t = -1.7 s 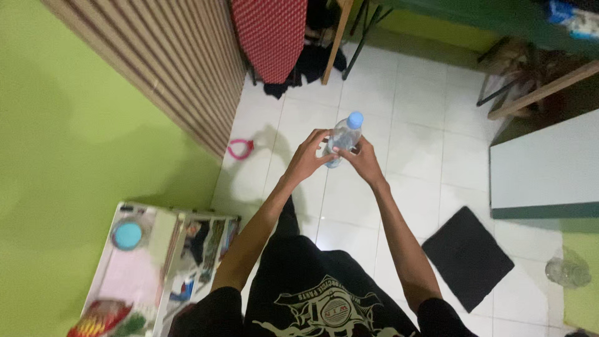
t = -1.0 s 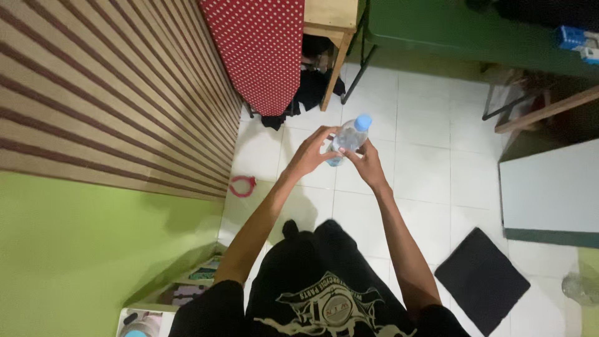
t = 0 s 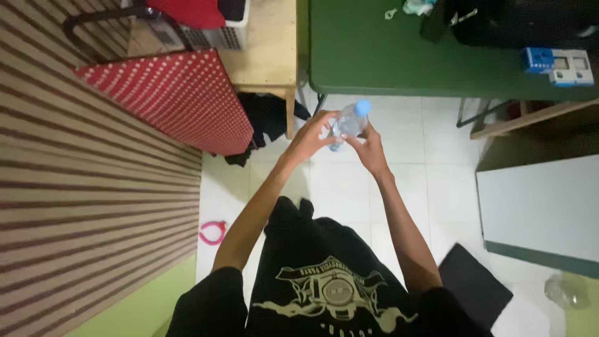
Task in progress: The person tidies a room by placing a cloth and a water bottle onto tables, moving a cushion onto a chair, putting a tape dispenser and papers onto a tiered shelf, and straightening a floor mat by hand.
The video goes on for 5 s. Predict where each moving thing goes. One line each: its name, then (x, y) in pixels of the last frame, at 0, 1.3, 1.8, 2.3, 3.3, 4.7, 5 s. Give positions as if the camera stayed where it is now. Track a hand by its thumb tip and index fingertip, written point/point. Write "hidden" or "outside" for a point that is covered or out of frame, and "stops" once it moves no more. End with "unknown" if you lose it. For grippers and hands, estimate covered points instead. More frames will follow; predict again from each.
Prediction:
clear water bottle with blue cap: (349, 124) (461, 111) (544, 152) outside outside outside outside
left hand: (340, 142)/(340, 115) (446, 107)/(460, 106) (507, 153)/(542, 143) (588, 185)/outside outside outside outside
right hand: (345, 138)/(349, 125) (442, 118)/(456, 119) (524, 151)/(542, 156) outside outside outside outside

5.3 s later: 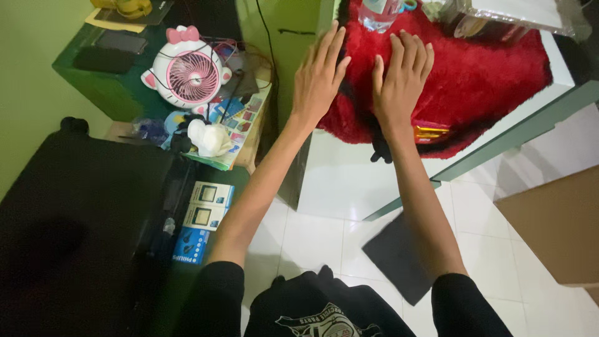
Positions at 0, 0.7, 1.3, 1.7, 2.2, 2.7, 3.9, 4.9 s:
black square cushion: (400, 255) (400, 255) (400, 255) (400, 255) (400, 255) (400, 255) (400, 255) (492, 250)
left hand: (349, 59)/(339, 25) (297, 149)/(297, 140) (347, 200)/(341, 209) (414, 247)/(415, 242) (496, 300)/(475, 300) (519, 271)/(500, 281) (427, 233)/(428, 232) (482, 231)/(483, 222)
right hand: (379, 56)/(395, 35) (354, 144)/(365, 124) (414, 223)/(418, 215) (491, 301)/(489, 295) outside outside (463, 299)/(469, 299) (499, 287)/(501, 289)

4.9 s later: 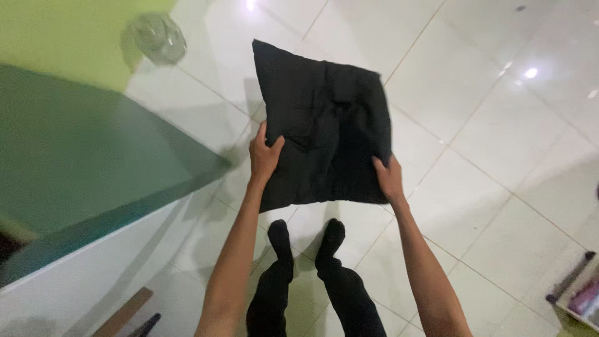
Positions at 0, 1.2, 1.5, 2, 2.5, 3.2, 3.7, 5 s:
black square cushion: (323, 133) outside outside outside outside outside outside outside
left hand: (283, 135)/(272, 117) outside outside outside outside outside outside outside
right hand: (375, 157)/(381, 147) outside outside outside outside outside outside outside

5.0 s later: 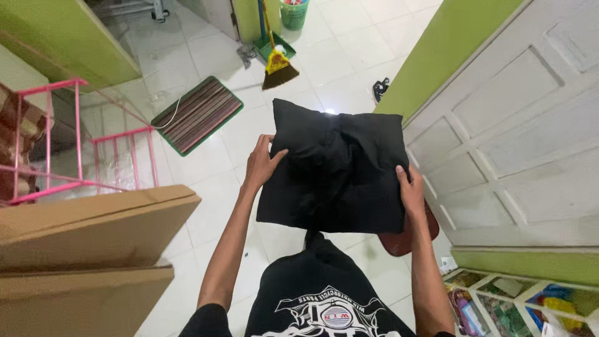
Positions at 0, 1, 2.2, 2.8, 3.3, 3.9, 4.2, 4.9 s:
black square cushion: (335, 168) (366, 94) outside outside outside outside outside outside
left hand: (286, 152)/(276, 142) (329, 78)/(323, 63) outside outside outside outside outside outside
right hand: (399, 169)/(398, 164) (420, 93)/(416, 92) outside outside outside outside outside outside

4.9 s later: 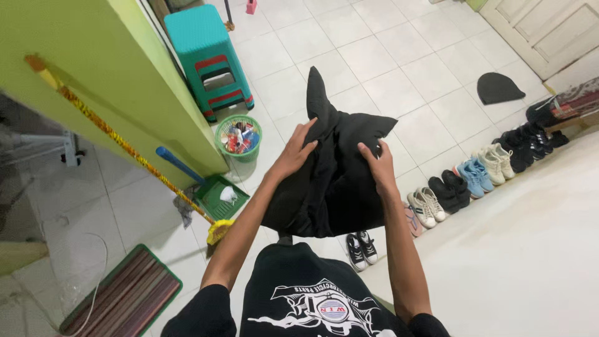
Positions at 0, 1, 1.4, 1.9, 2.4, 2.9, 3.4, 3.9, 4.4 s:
black square cushion: (331, 167) (350, 68) (381, 31) (391, 15) outside outside outside outside outside
left hand: (316, 143)/(314, 118) (323, 43)/(315, 30) (351, 11)/outside outside outside outside outside outside outside
right hand: (359, 147)/(369, 140) (388, 66)/(392, 54) (420, 32)/(422, 22) (435, 16)/(435, 8) outside outside outside outside outside

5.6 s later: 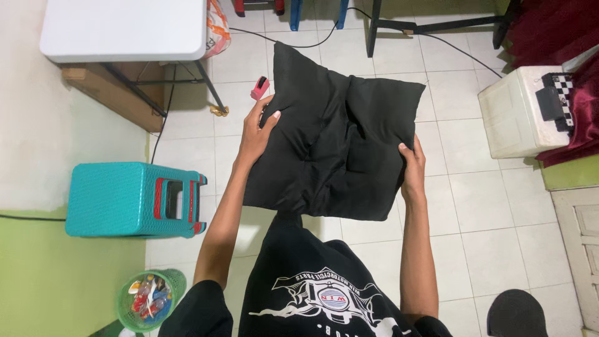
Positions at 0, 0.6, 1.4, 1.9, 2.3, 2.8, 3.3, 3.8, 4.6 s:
black square cushion: (334, 140) (342, 53) (340, 8) outside outside outside outside outside outside
left hand: (278, 114)/(276, 98) (290, 19)/(286, 4) outside outside outside outside outside outside outside
right hand: (400, 147)/(404, 129) (410, 56)/(415, 40) (397, 6)/outside outside outside outside outside outside outside

